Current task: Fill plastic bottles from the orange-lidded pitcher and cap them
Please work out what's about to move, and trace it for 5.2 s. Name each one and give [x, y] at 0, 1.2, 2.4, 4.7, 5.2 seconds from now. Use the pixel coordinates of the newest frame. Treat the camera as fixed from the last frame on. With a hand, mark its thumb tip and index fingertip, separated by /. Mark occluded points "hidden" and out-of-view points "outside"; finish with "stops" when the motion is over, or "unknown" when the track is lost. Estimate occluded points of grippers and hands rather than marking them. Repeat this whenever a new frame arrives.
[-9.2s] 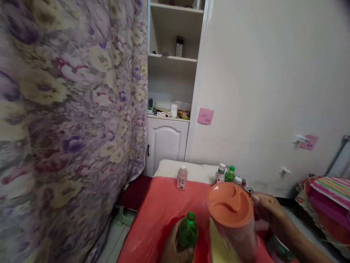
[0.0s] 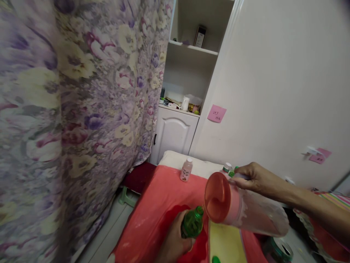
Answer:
clear pitcher with orange lid: [246, 208] [244, 209] [243, 209] [247, 221] [247, 221]
green bottle cap: [215, 259] [215, 259] [215, 259] [215, 259] [213, 243]

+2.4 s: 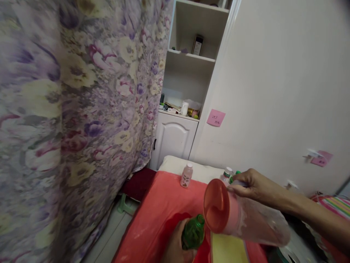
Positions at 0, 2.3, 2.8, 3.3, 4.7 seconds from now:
clear pitcher with orange lid: [246, 218] [251, 230] stops
green bottle cap: outside outside [217, 254] [213, 236] [201, 225]
left hand: [197, 255]/[196, 222] [200, 243]/[192, 218] unknown

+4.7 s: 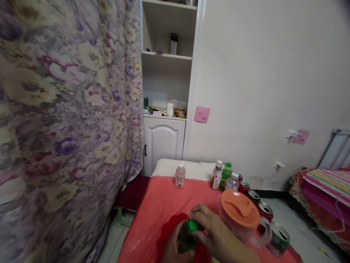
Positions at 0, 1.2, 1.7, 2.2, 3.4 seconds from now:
green bottle cap: [192, 225] [192, 219] stops
right hand: [197, 234]/[187, 222] [197, 222]/[193, 226] [196, 226]/[194, 221] [195, 227]/[194, 220] [197, 233]/[192, 220]

